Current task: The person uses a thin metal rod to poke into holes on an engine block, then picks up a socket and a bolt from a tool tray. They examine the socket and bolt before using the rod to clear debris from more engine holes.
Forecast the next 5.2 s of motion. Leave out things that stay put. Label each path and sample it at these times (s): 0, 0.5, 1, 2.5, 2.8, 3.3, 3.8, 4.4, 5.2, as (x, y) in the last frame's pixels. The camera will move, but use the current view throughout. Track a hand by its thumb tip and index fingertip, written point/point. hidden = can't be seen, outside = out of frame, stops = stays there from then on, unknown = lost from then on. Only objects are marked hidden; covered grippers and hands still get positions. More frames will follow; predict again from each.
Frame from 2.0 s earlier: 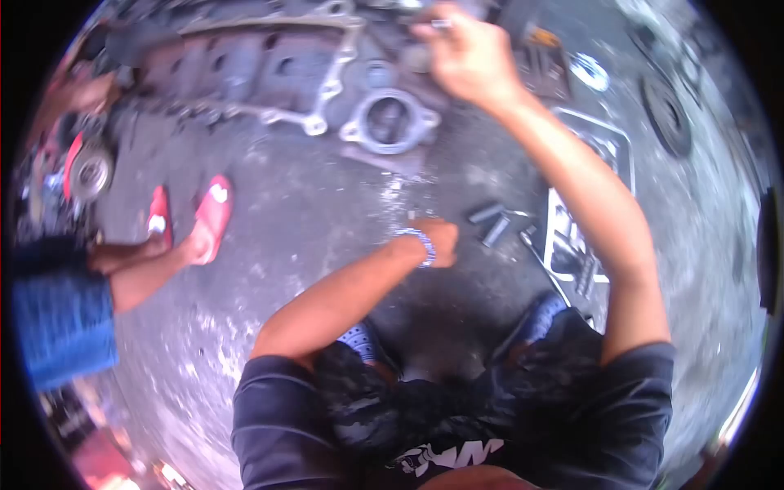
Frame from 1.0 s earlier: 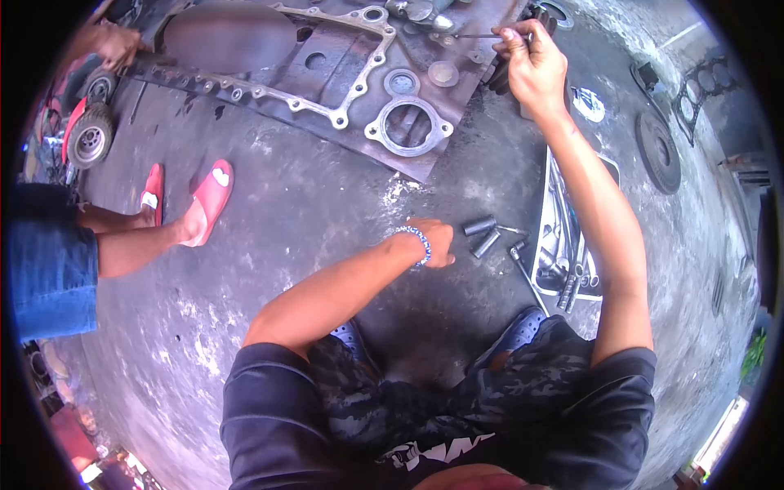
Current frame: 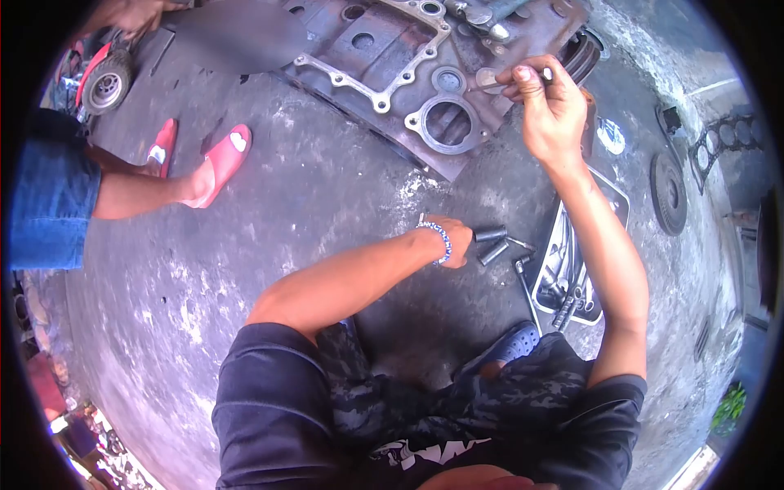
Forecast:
thin metal rod: (502, 83) (435, 121) (428, 140) (421, 180) (425, 170) (487, 285) (704, 399) (742, 368) hidden
left hand: (459, 261)/(450, 251) (450, 256)/(452, 250) (460, 261)/(458, 247) (459, 274)/(449, 262) (449, 276)/(445, 263) (327, 295)/(314, 298) outside unknown
right hand: (516, 65)/(513, 68) (452, 117)/(452, 116) (424, 148)/(427, 143) (417, 195)/(426, 181) (416, 202)/(427, 194) (484, 293)/(494, 286) (691, 435)/(696, 417) unknown

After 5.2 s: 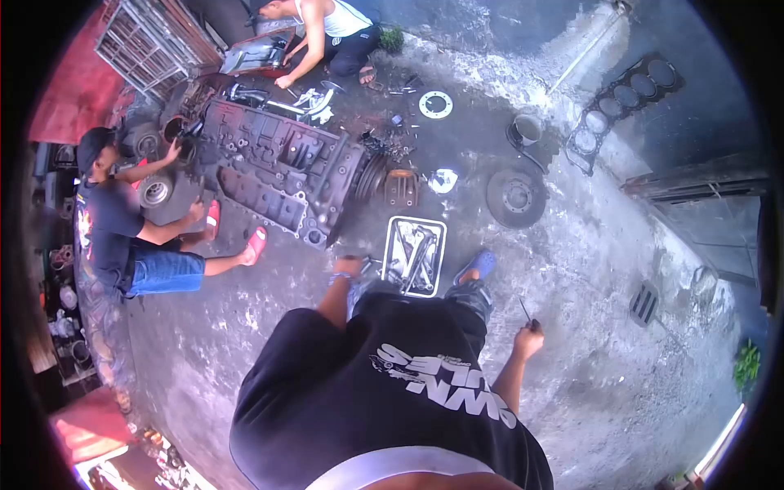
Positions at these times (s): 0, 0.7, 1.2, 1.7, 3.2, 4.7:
thin metal rod: (528, 315) (580, 256) (562, 106) outside hidden hidden
left hand: (365, 255)/(359, 252) (416, 207)/(408, 211) (431, 28)/(424, 36) (454, 122)/(447, 127) (433, 117)/(435, 131) (431, 135)/(428, 147)
right hand: (530, 323)/(534, 320) (589, 259)/(586, 262) (565, 100)/(561, 100) outside (518, 49)/(524, 53) unknown

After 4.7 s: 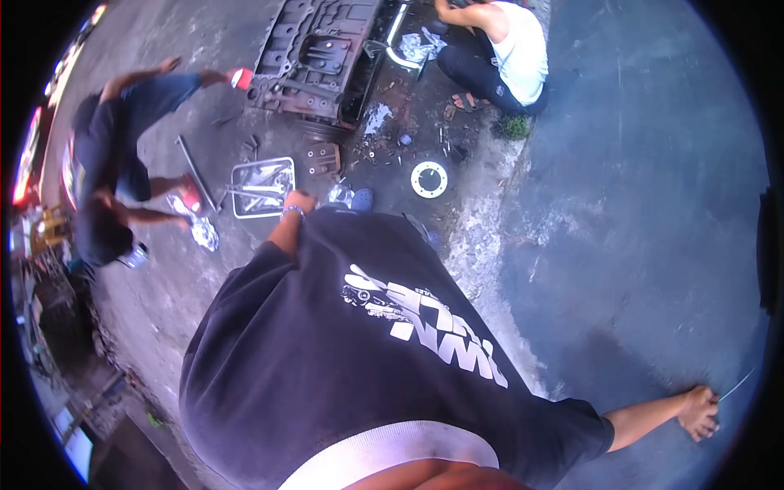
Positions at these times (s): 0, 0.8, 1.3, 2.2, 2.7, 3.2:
thin metal rod: (730, 391) (722, 389) (723, 389) (721, 378) (719, 372) hidden
left hand: (313, 196)/(307, 194) (339, 185)/(333, 185) (291, 73)/(294, 73) unknown
right hand: (720, 394)/(715, 406) (718, 392)/(711, 404) (719, 390)/(711, 403) (718, 399)/(710, 408) (709, 392)/(705, 392) (716, 383)/(717, 389)

